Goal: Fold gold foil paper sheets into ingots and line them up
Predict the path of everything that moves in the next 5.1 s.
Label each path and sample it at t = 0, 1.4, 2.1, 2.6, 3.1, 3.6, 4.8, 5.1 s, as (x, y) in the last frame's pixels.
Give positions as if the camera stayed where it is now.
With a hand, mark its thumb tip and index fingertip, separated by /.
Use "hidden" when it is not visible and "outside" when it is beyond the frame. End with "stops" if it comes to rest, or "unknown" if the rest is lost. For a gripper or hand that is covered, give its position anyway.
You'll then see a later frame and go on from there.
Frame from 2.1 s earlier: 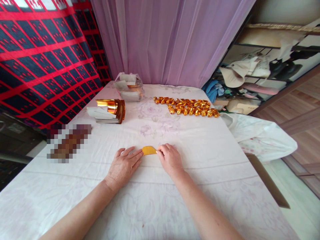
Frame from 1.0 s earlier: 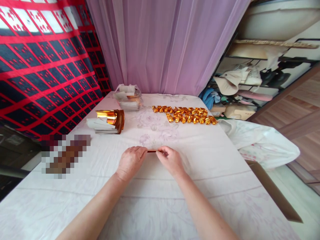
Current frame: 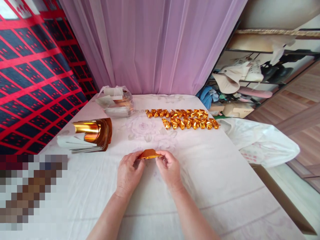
gold foil paper ingot: (150, 155) (149, 155) (149, 156) (149, 159) stops
left hand: (141, 159)/(143, 153) (141, 158)/(142, 155) (140, 158)/(142, 155) (140, 157)/(143, 157) (140, 158)/(142, 159) (141, 159)/(143, 160) (142, 159)/(143, 162) (142, 159)/(143, 163)
right hand: (158, 158)/(155, 154) (158, 160)/(154, 156) (158, 158)/(155, 160) (159, 158)/(157, 165) (158, 159)/(155, 163) (158, 160)/(156, 168) stops

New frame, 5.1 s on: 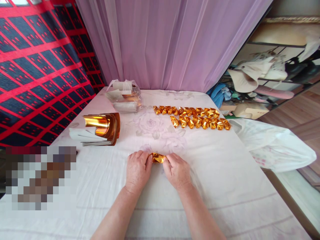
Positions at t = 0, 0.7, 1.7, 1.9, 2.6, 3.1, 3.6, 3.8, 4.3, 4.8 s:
gold foil paper ingot: (158, 158) (160, 159) (158, 159) (159, 159) (159, 159) (157, 153) (158, 155) (157, 156) (157, 154) (167, 121)
left hand: (150, 156)/(150, 159) (152, 157)/(152, 160) (151, 155)/(151, 160) (151, 156)/(151, 160) (153, 157)/(154, 158) (148, 154)/(149, 152) (147, 154)/(149, 153) (147, 154)/(149, 155) (145, 150)/(147, 149) (139, 148)/(143, 145)
right hand: (167, 158)/(165, 166) (167, 158)/(166, 167) (167, 157)/(166, 165) (167, 158)/(166, 166) (168, 158)/(167, 165) (164, 161)/(165, 164) (165, 160)/(166, 168) (166, 158)/(166, 162) (168, 155)/(168, 165) (171, 125)/(171, 131)

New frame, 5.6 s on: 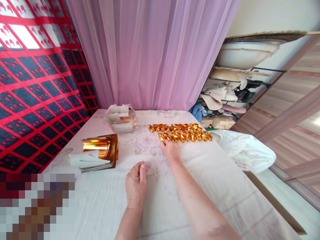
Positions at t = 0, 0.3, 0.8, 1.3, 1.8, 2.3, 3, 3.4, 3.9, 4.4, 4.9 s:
left hand: (142, 166)/(144, 163) (142, 166)/(144, 163) (142, 167)/(143, 163) (142, 167)/(143, 163) (142, 167)/(143, 163) (142, 167)/(144, 163) (86, 185)/(98, 188) (85, 183)/(99, 184) (83, 184)/(99, 183) stops

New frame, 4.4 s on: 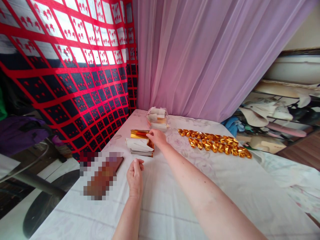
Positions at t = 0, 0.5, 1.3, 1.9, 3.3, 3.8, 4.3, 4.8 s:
gold foil sheet with white back: (140, 134) (143, 134) (177, 167) (185, 197) (180, 181) (182, 180) (202, 196) (200, 196)
left hand: (136, 159)/(143, 164) (136, 158)/(143, 163) (153, 163)/(154, 162) (175, 186)/(178, 183) (175, 186)/(175, 179) (174, 184)/(174, 176) (184, 189)/(184, 174) (214, 231)/(211, 203)
right hand: (147, 135)/(148, 136) (155, 136)/(154, 136) (194, 177)/(187, 174) (202, 211)/(195, 211) (185, 176)/(184, 173) (185, 175)/(183, 171) (207, 191)/(200, 184) (207, 191)/(201, 184)

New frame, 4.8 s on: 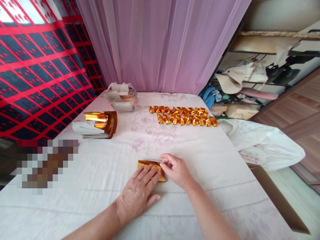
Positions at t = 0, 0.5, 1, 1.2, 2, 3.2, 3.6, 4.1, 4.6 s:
left hand: (160, 197)/(162, 174) (159, 197)/(162, 177) (158, 197)/(163, 176) (158, 198)/(163, 177) (160, 197)/(163, 176) (159, 196)/(163, 174) (156, 190)/(160, 172) (144, 167)/(143, 159) (142, 165)/(142, 164)

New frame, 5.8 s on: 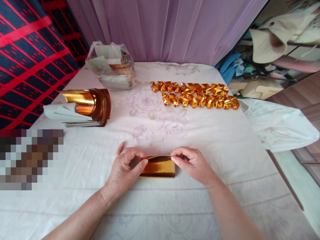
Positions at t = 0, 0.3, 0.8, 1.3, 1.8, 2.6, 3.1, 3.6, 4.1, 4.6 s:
left hand: (145, 159)/(142, 161) (144, 159)/(142, 159) (143, 158)/(141, 161) (143, 158)/(141, 161) (143, 157)/(141, 161) (142, 156)/(142, 159) (142, 155)/(143, 156) (145, 159)/(146, 156) (148, 168)/(147, 156) (149, 173)/(146, 156)
right hand: (173, 157)/(172, 161) (173, 158)/(171, 161) (174, 157)/(172, 161) (174, 156)/(173, 160) (173, 154)/(173, 159) (170, 153)/(170, 158) (171, 153)/(168, 155) (170, 157)/(163, 156) (164, 170)/(164, 157) (168, 175)/(163, 158)

